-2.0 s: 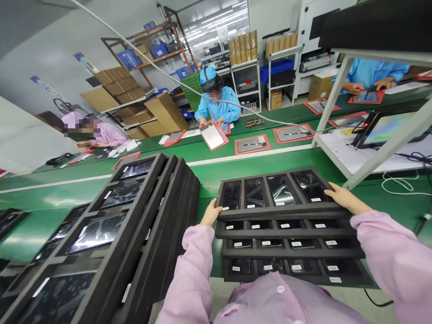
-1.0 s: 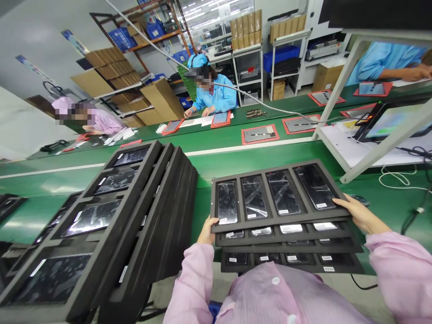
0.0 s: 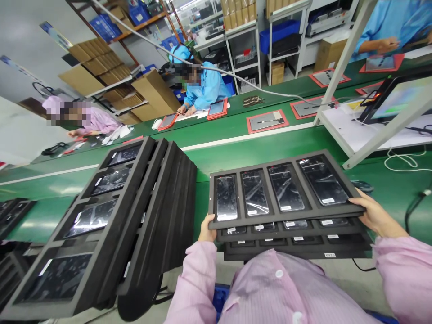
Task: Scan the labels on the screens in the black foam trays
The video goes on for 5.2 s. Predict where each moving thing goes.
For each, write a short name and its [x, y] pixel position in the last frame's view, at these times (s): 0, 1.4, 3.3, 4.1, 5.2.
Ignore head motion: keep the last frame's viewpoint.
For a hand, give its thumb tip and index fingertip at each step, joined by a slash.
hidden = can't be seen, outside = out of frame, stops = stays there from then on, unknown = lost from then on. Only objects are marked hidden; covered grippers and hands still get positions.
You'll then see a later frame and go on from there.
stack of black foam trays with screens: [275, 202] [264, 191] [270, 188] [268, 189] [265, 192]
black handheld barcode scanner: [363, 187] [363, 187] [312, 225] [256, 232] [234, 245]
left hand: [214, 215]/[214, 214] [216, 201]/[215, 196] [219, 202]/[221, 194] stops

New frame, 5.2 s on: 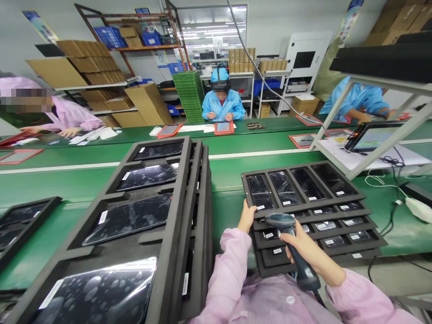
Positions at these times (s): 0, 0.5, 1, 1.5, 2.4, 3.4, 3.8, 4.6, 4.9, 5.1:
black handheld barcode scanner: [292, 243] [328, 240] [354, 235] [367, 232] [397, 243] [380, 252] [362, 251] [312, 260] [300, 257] [301, 261]
right hand: [280, 234]/[282, 219] [314, 229]/[314, 216] [339, 223]/[339, 213] [358, 220]/[351, 207] [389, 232]/[377, 218] [374, 243]/[362, 222] [355, 242]/[349, 222] [304, 254]/[301, 232] [291, 253]/[292, 231] [293, 257]/[293, 233]

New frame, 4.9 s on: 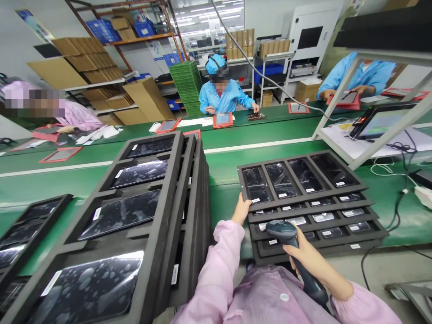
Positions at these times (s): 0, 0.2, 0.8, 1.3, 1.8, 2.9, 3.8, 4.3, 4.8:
stack of black foam trays with screens: [297, 185] [296, 186] [298, 187] [296, 186] [296, 185] [291, 186] [292, 187] [287, 188] [286, 187]
black handheld barcode scanner: [294, 249] [295, 253] [306, 267] [343, 269] [369, 267] [421, 262] [420, 259] [420, 257] [420, 261]
left hand: [250, 201]/[248, 193] [249, 201]/[248, 192] [250, 202]/[248, 192] [249, 201]/[247, 193] [249, 201]/[247, 193] [248, 201]/[243, 195] [247, 202]/[246, 200] stops
right hand: [283, 245]/[287, 224] [285, 249]/[289, 226] [295, 264]/[296, 242] [333, 262]/[330, 239] [356, 258]/[354, 236] [406, 251]/[396, 231] [401, 250]/[391, 232] [407, 249]/[394, 230] [404, 251]/[393, 232]

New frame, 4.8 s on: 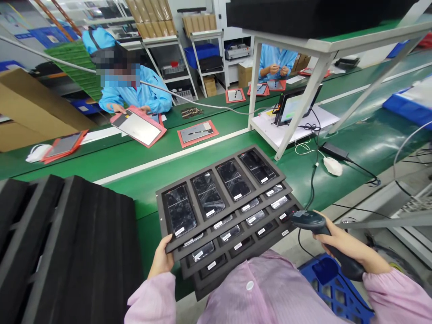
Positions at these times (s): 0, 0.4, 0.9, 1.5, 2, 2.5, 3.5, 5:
stack of black foam trays with screens: [224, 194] [224, 195] [223, 196] [225, 186] [225, 186] [225, 187] stops
black handheld barcode scanner: [324, 236] [322, 234] [298, 204] [295, 193] [314, 238] [314, 239] [272, 273] [257, 285]
left hand: [174, 235]/[175, 234] [173, 236]/[174, 235] [173, 235]/[172, 236] [174, 216]/[176, 214] [174, 223]/[172, 221] [176, 222]/[174, 219] stops
right hand: [312, 235]/[309, 210] [311, 232]/[309, 211] [297, 195]/[296, 197] [293, 187]/[294, 186] [310, 241]/[310, 242] [311, 242]/[308, 239] [269, 281]/[268, 275] [254, 294]/[252, 275]

